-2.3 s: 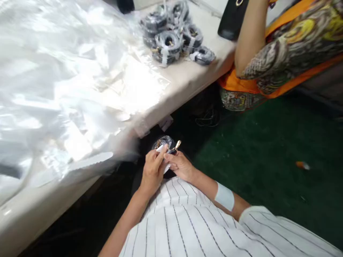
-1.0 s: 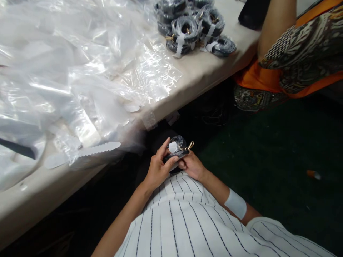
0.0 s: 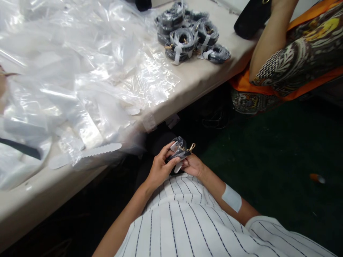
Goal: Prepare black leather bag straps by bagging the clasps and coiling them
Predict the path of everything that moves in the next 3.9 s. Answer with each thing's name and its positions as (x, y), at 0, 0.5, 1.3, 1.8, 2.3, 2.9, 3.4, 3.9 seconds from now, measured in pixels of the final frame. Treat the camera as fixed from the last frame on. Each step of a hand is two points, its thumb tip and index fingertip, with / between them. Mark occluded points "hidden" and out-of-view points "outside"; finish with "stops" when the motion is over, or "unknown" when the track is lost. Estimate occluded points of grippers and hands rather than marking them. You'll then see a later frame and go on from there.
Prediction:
coiled black strap in plastic wrap: (179, 150) (177, 150) (175, 152) (178, 170) (175, 174) (174, 175) (171, 176) (170, 176)
white serrated tie strip: (176, 156) (175, 151) (183, 158) (181, 173) (178, 175) (176, 179) stops
left hand: (179, 158)/(174, 142) (179, 157)/(178, 161) (181, 164)/(183, 165) (181, 183)/(182, 175) (173, 167)/(177, 169) (172, 171)/(175, 172) (169, 174)/(173, 173) (171, 178)/(176, 176)
right hand: (176, 155)/(182, 157) (182, 154)/(184, 164) (185, 160)/(181, 160) (180, 172)/(179, 173) (177, 175)/(179, 175) (175, 172)/(179, 177) (173, 174)/(174, 170) (173, 174)/(176, 175)

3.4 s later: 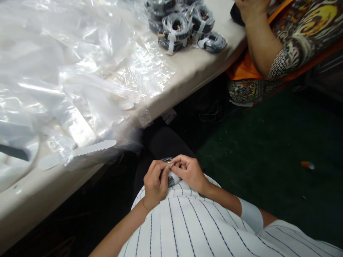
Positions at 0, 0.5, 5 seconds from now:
left hand: (168, 168)/(172, 167) (170, 172)/(174, 170) outside

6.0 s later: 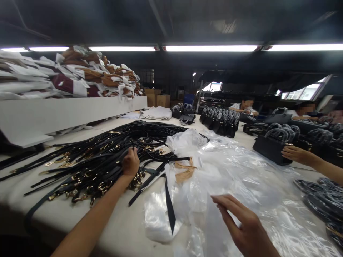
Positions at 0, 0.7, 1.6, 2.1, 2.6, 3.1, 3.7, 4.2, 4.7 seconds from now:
long black leather strap with gold clasp: hidden (158, 142) (253, 229) hidden hidden hidden hidden hidden hidden
short black strap with gold buckle: (133, 151) (136, 151) (134, 151) (164, 248) hidden hidden outside outside hidden
left hand: (134, 148)/(134, 149) (137, 154)/(138, 155) (136, 152)/(135, 155) unknown
right hand: (222, 212)/(213, 200) (157, 143)/(159, 144) unknown

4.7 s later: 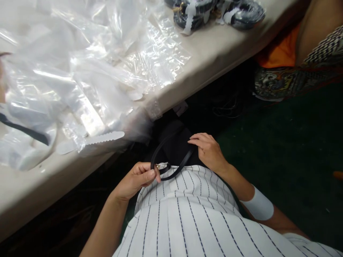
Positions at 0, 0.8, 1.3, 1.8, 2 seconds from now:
long black leather strap with gold clasp: (183, 162) (188, 152) (190, 152) (176, 161) (176, 162)
short black strap with gold buckle: (162, 170) hidden hidden (134, 170) (137, 171)
right hand: (200, 144)/(187, 142) (226, 114)/(222, 111) (229, 117)/(223, 111) (199, 144)/(198, 139) (200, 145)/(200, 148)

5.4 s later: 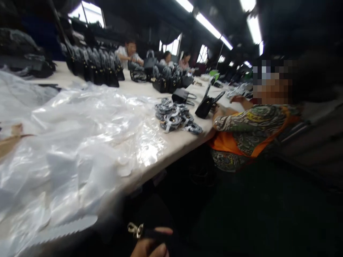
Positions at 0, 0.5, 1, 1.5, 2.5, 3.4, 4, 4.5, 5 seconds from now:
long black leather strap with gold clasp: hidden hidden hidden (165, 204) (185, 218) (179, 199) (153, 218) (161, 214) (159, 220)
short black strap with gold buckle: (153, 234) (144, 235) (133, 237) (139, 235) (135, 242) (119, 243) (135, 238) (140, 246) outside

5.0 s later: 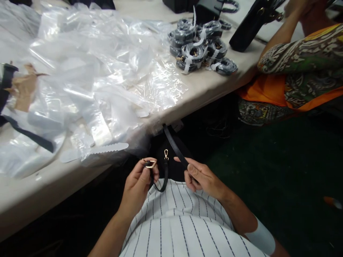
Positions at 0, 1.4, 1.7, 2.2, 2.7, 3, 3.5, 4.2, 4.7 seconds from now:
long black leather strap with gold clasp: (178, 152) (160, 164) (161, 165) (159, 160) (154, 163) (150, 171) (145, 180) (154, 182) (196, 164)
short black strap with gold buckle: (162, 184) (152, 173) (152, 175) (153, 175) (165, 178) (166, 182) (167, 181) (169, 181) (177, 176)
left hand: (150, 169)/(156, 161) (129, 153)/(134, 144) (128, 153)/(133, 144) (137, 157)/(139, 146) (159, 165)/(165, 156) (161, 170)/(167, 164) (160, 176)/(162, 168) (169, 173)/(167, 167) (179, 172)/(178, 168)
right hand: (188, 165)/(175, 161) (184, 169)/(177, 169) (184, 170)/(177, 170) (180, 166)/(175, 168) (173, 162)/(172, 165) (174, 160)/(172, 163) (177, 150)/(171, 151) (180, 158)/(175, 154) (186, 160)/(182, 164)

